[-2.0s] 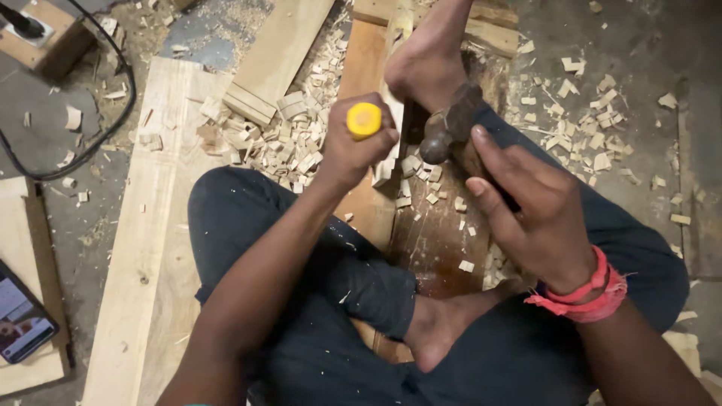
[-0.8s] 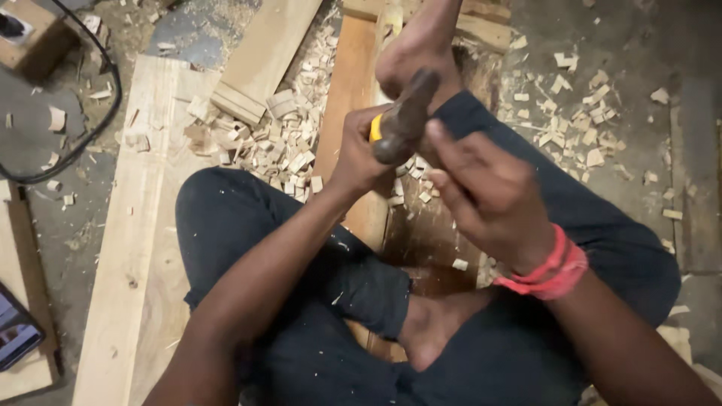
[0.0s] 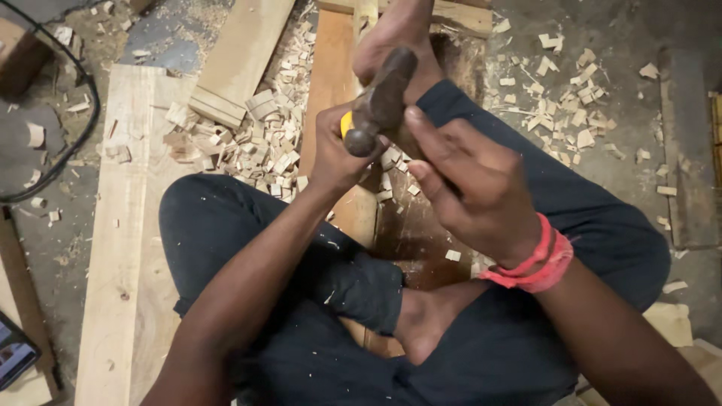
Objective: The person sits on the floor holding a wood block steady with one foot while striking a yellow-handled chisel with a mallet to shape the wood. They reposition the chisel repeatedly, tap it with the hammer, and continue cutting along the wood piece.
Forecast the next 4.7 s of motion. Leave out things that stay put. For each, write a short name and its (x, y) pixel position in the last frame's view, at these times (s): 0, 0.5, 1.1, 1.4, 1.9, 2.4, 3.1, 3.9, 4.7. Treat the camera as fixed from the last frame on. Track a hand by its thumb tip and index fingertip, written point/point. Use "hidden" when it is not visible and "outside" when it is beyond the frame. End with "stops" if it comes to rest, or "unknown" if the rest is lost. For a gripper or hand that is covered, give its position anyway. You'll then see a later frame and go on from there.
yellow-handled chisel: (351, 127) (360, 141) (347, 82) (397, 96) (413, 121) (403, 95) (402, 113) (393, 126) (296, 103)
wooden-handled hammer: (403, 133) (379, 135) (502, 240) (502, 287) (497, 281) (494, 279) (509, 232) (458, 122) (452, 230)
left hand: (381, 141)/(376, 132) (387, 147)/(382, 131) (367, 100)/(361, 71) (436, 122)/(418, 78) (436, 152)/(427, 144) (426, 121)/(420, 108) (420, 137)/(411, 112) (406, 155)/(407, 138) (338, 122)/(333, 112)
right hand: (411, 168)/(404, 117) (390, 164)/(379, 116) (501, 266)/(508, 225) (498, 306)/(508, 269) (493, 301)/(502, 265) (489, 300)/(500, 264) (514, 255)/(531, 208) (463, 145)/(486, 79) (449, 251)/(457, 210)

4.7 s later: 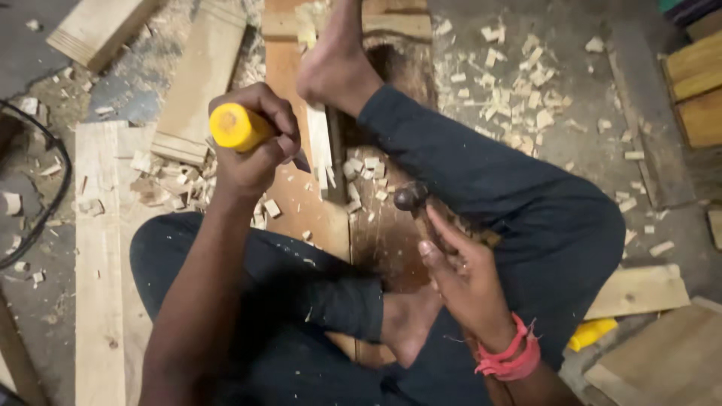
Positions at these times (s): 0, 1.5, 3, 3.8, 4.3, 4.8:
yellow-handled chisel: (248, 133) (345, 167) (275, 111) (304, 121) (300, 116) (320, 132)
wooden-handled hammer: (426, 229) (356, 160) (426, 290) (455, 143) (372, 124) (395, 140)
left hand: (292, 144)/(286, 136) (364, 175)/(365, 161) (299, 107)/(287, 97) (327, 130)/(324, 130) (321, 123)/(317, 123) (341, 141)/(331, 141)
right hand: (426, 249)/(429, 209) (373, 187)/(365, 141) (427, 315)/(427, 270) (458, 180)/(460, 185) (388, 150)/(377, 110) (403, 167)/(405, 130)

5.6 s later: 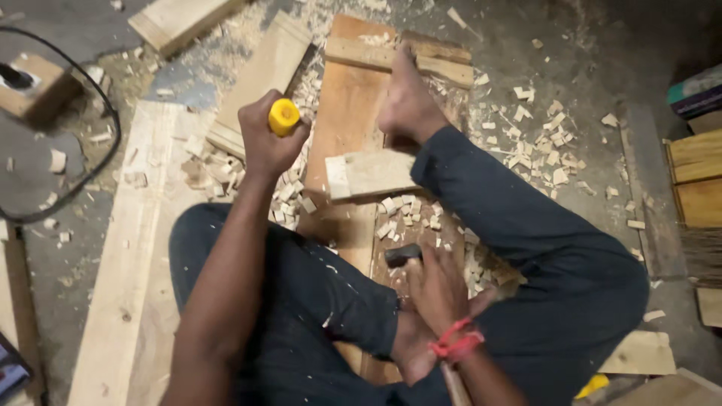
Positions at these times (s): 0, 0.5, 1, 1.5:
yellow-handled chisel: (283, 118) (335, 116) (365, 147) (361, 154)
wooden-handled hammer: (417, 282) (409, 268) stops
short pale wood block: (400, 173) (413, 112) (416, 98) (416, 98)
left hand: (307, 115)/(286, 114) (336, 131)/(334, 102) (363, 169)/(370, 137) (356, 151)/(354, 144)
right hand: (405, 264)/(415, 245) (369, 146)/(392, 109) (379, 147)/(360, 146) (369, 161)/(368, 149)

